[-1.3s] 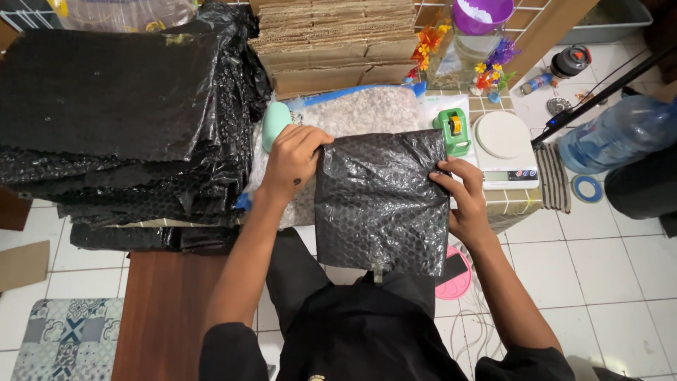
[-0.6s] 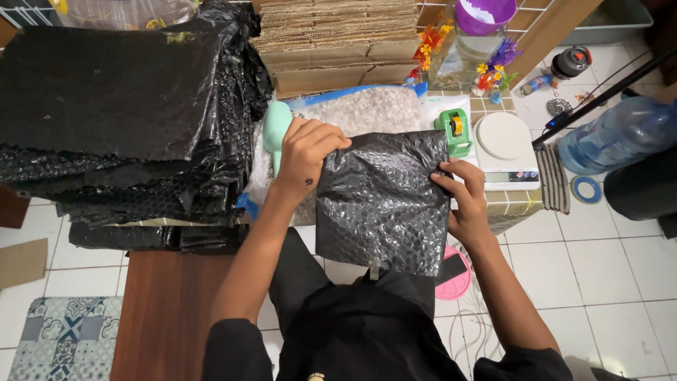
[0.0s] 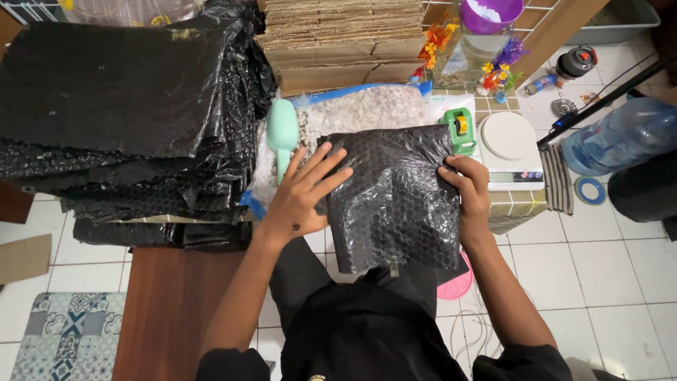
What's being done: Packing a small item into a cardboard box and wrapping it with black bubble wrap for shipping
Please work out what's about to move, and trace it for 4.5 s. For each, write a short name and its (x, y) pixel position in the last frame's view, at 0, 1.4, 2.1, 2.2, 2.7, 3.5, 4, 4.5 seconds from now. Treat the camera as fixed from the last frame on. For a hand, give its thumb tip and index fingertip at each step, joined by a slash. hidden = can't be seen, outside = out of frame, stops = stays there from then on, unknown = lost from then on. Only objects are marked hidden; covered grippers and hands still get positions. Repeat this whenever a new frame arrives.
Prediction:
black bubble-wrapped box: (391, 196) (397, 174) (392, 153) (393, 151) (394, 154) (388, 151) (388, 156) (387, 160)
left hand: (338, 201)/(352, 169) (341, 147)/(346, 136) (338, 128)/(343, 119) (339, 136)/(344, 117) (348, 175)/(354, 127) (346, 159)/(348, 132) (344, 148)/(347, 131) (346, 141)/(346, 127)
right hand: (434, 183)/(442, 165) (438, 140)/(441, 130) (429, 125)/(439, 121) (432, 125)/(441, 122) (437, 119)/(446, 121) (427, 157)/(431, 124) (436, 143)/(428, 126) (438, 135)/(439, 125)

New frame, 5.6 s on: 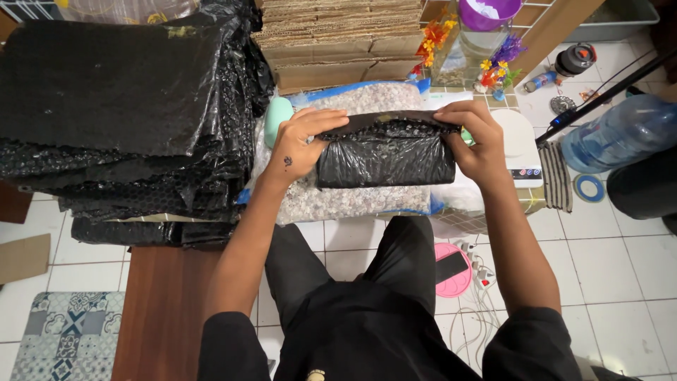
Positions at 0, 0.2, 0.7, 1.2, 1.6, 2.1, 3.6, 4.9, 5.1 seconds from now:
black bubble-wrapped box: (386, 151) (386, 148) (384, 141) (382, 141) (381, 141) (380, 143) (380, 142) (384, 137) (384, 137)
left hand: (338, 130)/(347, 119) (336, 129)/(346, 121) (356, 158)/(341, 121) (369, 185)/(356, 112) (368, 178)/(357, 123) (367, 183)/(365, 123) (367, 182)/(368, 126) stops
right hand: (445, 126)/(436, 117) (450, 124)/(434, 116) (433, 130)/(429, 119) (414, 148)/(420, 120) (417, 146)/(406, 115) (400, 139)/(390, 121) (389, 132)/(386, 132) (537, 126)/(523, 143) (547, 126)/(532, 155)

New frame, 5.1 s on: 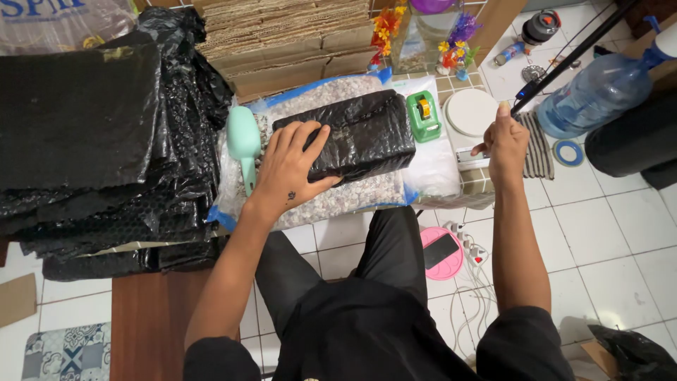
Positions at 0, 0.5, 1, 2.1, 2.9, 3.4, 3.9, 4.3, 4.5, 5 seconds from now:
strip of clear tape: hidden hidden hidden hidden hidden (433, 128) (434, 130) (436, 130) (431, 127) (363, 126)
right hand: (507, 105)/(497, 135) (542, 121)/(538, 121) (597, 136)/(590, 141) (428, 119)/(433, 124) (433, 119)/(435, 125) (433, 131)/(434, 135) (431, 137)/(435, 142) (434, 137)/(437, 141) (438, 127)/(439, 130) (363, 128)/(361, 123)

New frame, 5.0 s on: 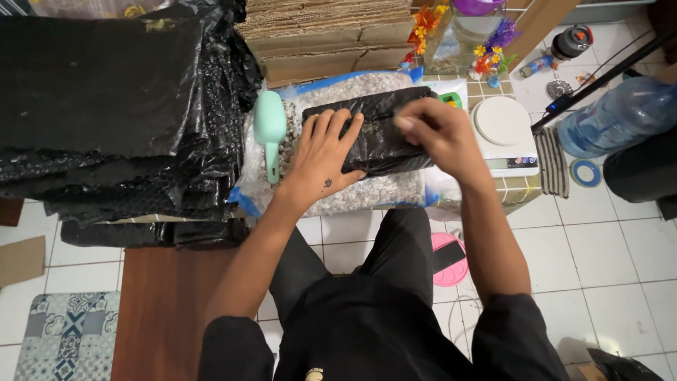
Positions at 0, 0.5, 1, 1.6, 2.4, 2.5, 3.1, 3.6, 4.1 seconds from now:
strip of clear tape: (400, 121) (370, 122) (372, 121) (371, 119) hidden hidden hidden hidden (366, 120)
left hand: (359, 172)/(360, 115) (360, 171)/(361, 116) (358, 175)/(365, 113) (360, 179)/(366, 120) (380, 181)/(367, 125) (382, 180)/(368, 124) (384, 178)/(364, 128) (390, 169)/(363, 124) (371, 171)/(350, 109)
right hand: (399, 122)/(398, 118) (374, 125)/(371, 91) (375, 127)/(376, 99) (372, 126)/(377, 109) (360, 114)/(373, 85) (363, 113)/(373, 95) (366, 115)/(370, 97) (372, 106)/(371, 95) (400, 106)/(393, 87)

